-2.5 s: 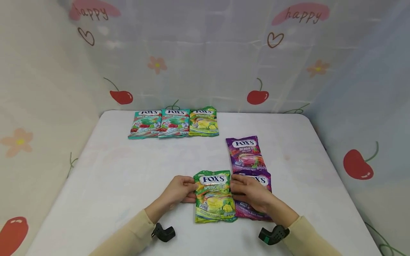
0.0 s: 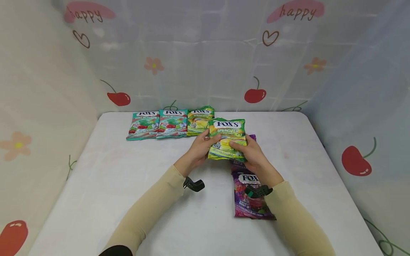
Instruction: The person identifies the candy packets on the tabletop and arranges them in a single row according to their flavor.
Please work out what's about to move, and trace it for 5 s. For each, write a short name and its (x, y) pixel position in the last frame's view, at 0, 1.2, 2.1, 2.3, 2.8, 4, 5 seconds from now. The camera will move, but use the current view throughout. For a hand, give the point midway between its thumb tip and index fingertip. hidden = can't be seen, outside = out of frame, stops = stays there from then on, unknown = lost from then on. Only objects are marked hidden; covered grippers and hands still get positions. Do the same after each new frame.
green Fox's Spring Tea candy packet: (227, 139) (233, 116) (227, 120) stops
left hand: (220, 130) (220, 124) (216, 127) (215, 128) (214, 133) (224, 153) (236, 152)
right hand: (233, 137) (238, 115) (238, 119) (238, 119) (249, 123) (260, 147) (256, 147)

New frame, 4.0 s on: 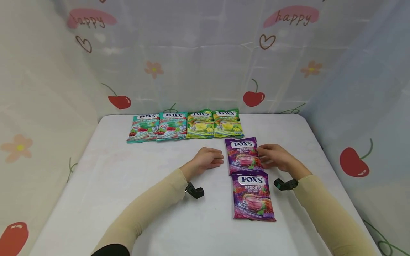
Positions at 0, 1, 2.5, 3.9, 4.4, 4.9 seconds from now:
purple Fox's Berries candy packet: (243, 155) (244, 155) (246, 135) (256, 120) (254, 122) (253, 124)
left hand: (223, 154) (235, 154) (237, 133) (244, 130) stops
right hand: (259, 148) (255, 148) (255, 131) (266, 117) (263, 119) (261, 122)

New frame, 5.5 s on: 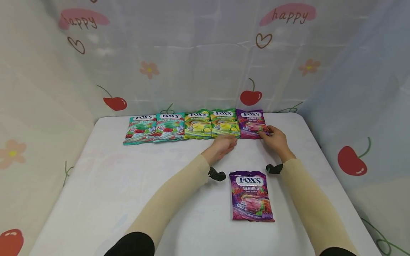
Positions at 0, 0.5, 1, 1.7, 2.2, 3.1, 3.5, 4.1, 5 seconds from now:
purple Fox's Berries candy packet: (251, 196) (251, 196) (251, 196) (251, 196) (251, 196) (249, 195) (248, 187) (254, 177) (265, 157)
left hand: (237, 138) (235, 148) (229, 158) (224, 170) (229, 183) (238, 186) (238, 177) (243, 168) (253, 151)
right hand: (266, 129) (270, 139) (269, 153) (268, 171) (270, 183) (264, 185) (263, 181) (265, 174) (275, 157)

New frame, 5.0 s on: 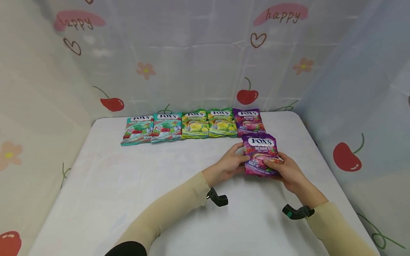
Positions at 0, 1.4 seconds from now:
purple Fox's Berries candy packet: (261, 155) (277, 123)
left hand: (250, 149) (267, 138)
right hand: (271, 154) (287, 122)

